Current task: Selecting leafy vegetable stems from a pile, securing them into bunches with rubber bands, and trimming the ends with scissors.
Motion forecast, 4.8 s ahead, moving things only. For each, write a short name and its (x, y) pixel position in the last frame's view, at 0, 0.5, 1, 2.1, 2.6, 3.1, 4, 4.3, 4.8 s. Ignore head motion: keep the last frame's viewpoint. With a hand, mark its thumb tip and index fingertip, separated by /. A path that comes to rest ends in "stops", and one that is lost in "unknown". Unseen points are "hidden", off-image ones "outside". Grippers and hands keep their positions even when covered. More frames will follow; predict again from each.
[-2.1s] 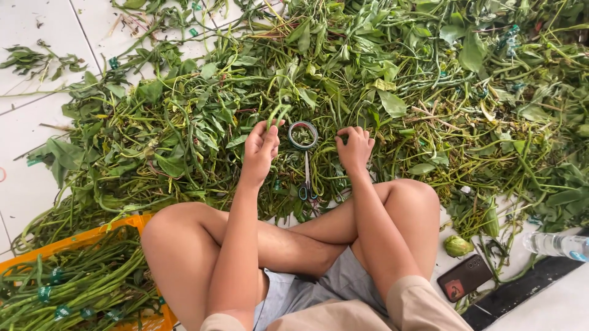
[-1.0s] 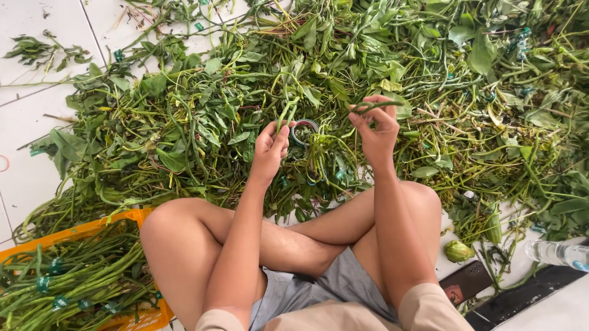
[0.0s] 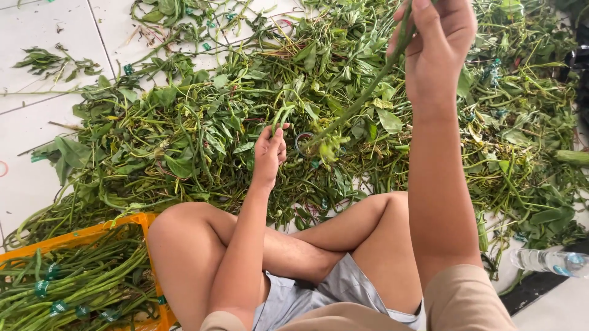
bunch of long green beans: (278, 120) (279, 122) (280, 127) (313, 138) (314, 154) (315, 156) (310, 149) (323, 145) (311, 148)
single long green bean: (373, 85) (316, 156) (309, 166) hidden hidden hidden hidden hidden hidden
left hand: (280, 131)/(287, 125) (276, 133)/(283, 131) (280, 138)/(288, 134) (311, 149)/(323, 148) (318, 158)/(324, 162) (311, 163)/(308, 161) (313, 160)/(313, 162) (316, 163)/(309, 159) (336, 177)/(312, 167)
right hand: outside (327, 147)/(340, 136) (344, 167)/(345, 161) (339, 127)/(345, 129) (308, 173)/(329, 134) (330, 156)/(330, 159) (331, 152)/(316, 158) (356, 146)/(342, 152) (322, 154)/(313, 153)

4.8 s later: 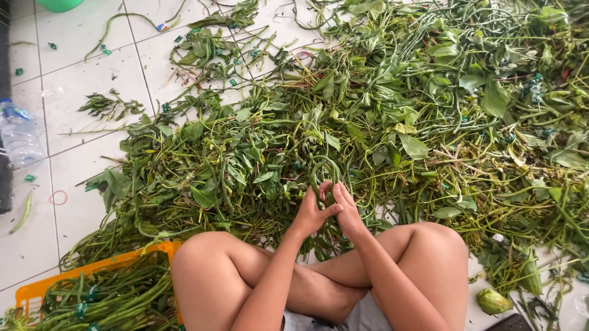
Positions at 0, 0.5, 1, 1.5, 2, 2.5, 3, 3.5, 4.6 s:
bunch of long green beans: (324, 177) (321, 178) (276, 170) (287, 169) (269, 165) (259, 160) (305, 166) (312, 173) (281, 170)
single long green bean: hidden hidden hidden hidden (304, 185) (340, 162) (337, 202) hidden hidden
left hand: (348, 206)/(326, 195) (333, 199)/(321, 199) (293, 177)/(283, 181) (303, 175)/(301, 175) (287, 165)/(291, 170) (278, 165)/(277, 173) (314, 176)/(318, 187) (344, 191)/(330, 187) (294, 171)/(292, 185)
right hand: (335, 183)/(328, 181) (337, 173)/(318, 178) (321, 197)/(320, 188) (335, 181)/(341, 159) (318, 195)/(312, 187) (369, 164)/(361, 162) (348, 166)/(341, 166) (339, 172)/(333, 171) (300, 205)/(300, 209)

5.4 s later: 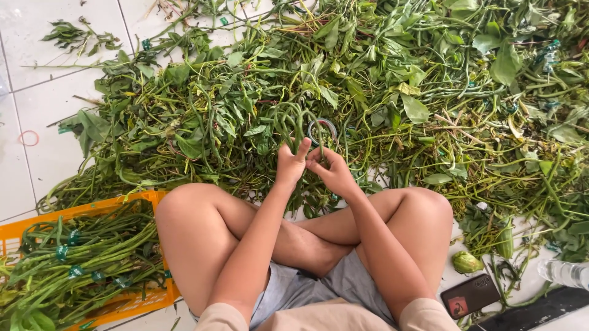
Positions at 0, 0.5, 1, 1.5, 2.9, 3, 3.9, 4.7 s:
bunch of long green beans: (292, 130) (309, 134) (293, 127) (280, 127) (306, 138) (307, 138) (316, 144) (316, 141)
roll of green tape: (322, 131) (322, 131) (322, 131) (321, 133) (323, 146) (323, 146) (322, 161) (324, 156)
left hand: (311, 137)/(304, 148) (332, 149)/(319, 147) (302, 136)/(308, 148) (300, 138)/(292, 146) (321, 154)/(315, 153) (320, 155)/(316, 153) (318, 166)/(311, 162) (314, 156)/(310, 144)
right hand: (310, 164)/(308, 162) (317, 166)/(314, 147) (315, 160)/(315, 165) (311, 152)/(310, 147) (329, 146)/(333, 130) (327, 146)/(329, 132) (326, 150)/(331, 153) (336, 142)/(338, 144)

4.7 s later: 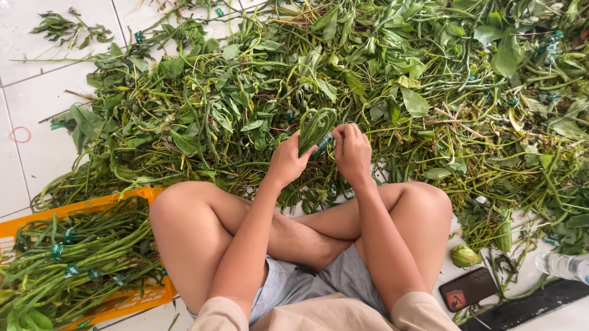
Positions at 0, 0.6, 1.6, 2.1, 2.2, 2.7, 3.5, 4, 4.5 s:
bunch of long green beans: (314, 131) (288, 115) (305, 126) (306, 131) (306, 131) (312, 136) (313, 136) (317, 139) (317, 139)
roll of green tape: (322, 146) (319, 140) (318, 153) (313, 160) (312, 159) (311, 158) (311, 158) hidden hidden
left hand: (312, 146)/(308, 133) (299, 133)/(294, 141) (304, 150)/(291, 133) (301, 156)/(290, 136) (302, 159)/(291, 136) (306, 165)/(301, 140) (308, 158)/(299, 140) (313, 163)/(306, 143) (309, 160)/(307, 144)
right hand: (335, 131)/(337, 133) (363, 123)/(360, 126) (333, 146)/(332, 148) (319, 152)/(318, 153) (319, 150)/(316, 152) (318, 149)/(317, 151) (318, 148)/(315, 150) (314, 149)/(312, 152) (310, 146)/(307, 148)

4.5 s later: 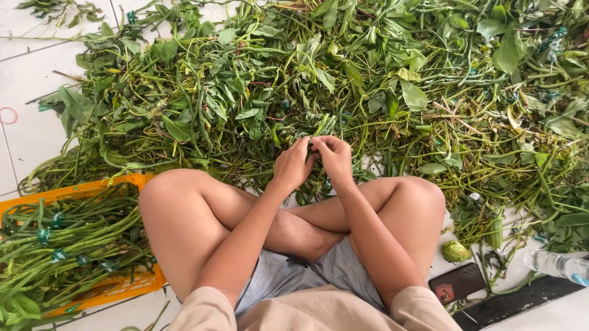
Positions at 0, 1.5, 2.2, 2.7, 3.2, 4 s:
bunch of long green beans: (320, 132) (309, 111) (329, 125) (323, 123) (327, 122) (314, 112)
roll of green tape: hidden (311, 134) (316, 145) (308, 138) (312, 134) (305, 131)
left hand: (311, 153)/(309, 137) (297, 118)/(294, 122) (311, 131)/(316, 136) (308, 130)/(305, 132) (317, 141)/(308, 141) (297, 120)/(301, 132)
right hand: (314, 139)/(310, 141) (324, 138)/(323, 141) (321, 147)/(317, 152) (317, 142)/(317, 149) (321, 143)/(321, 148) (322, 137)/(309, 137)

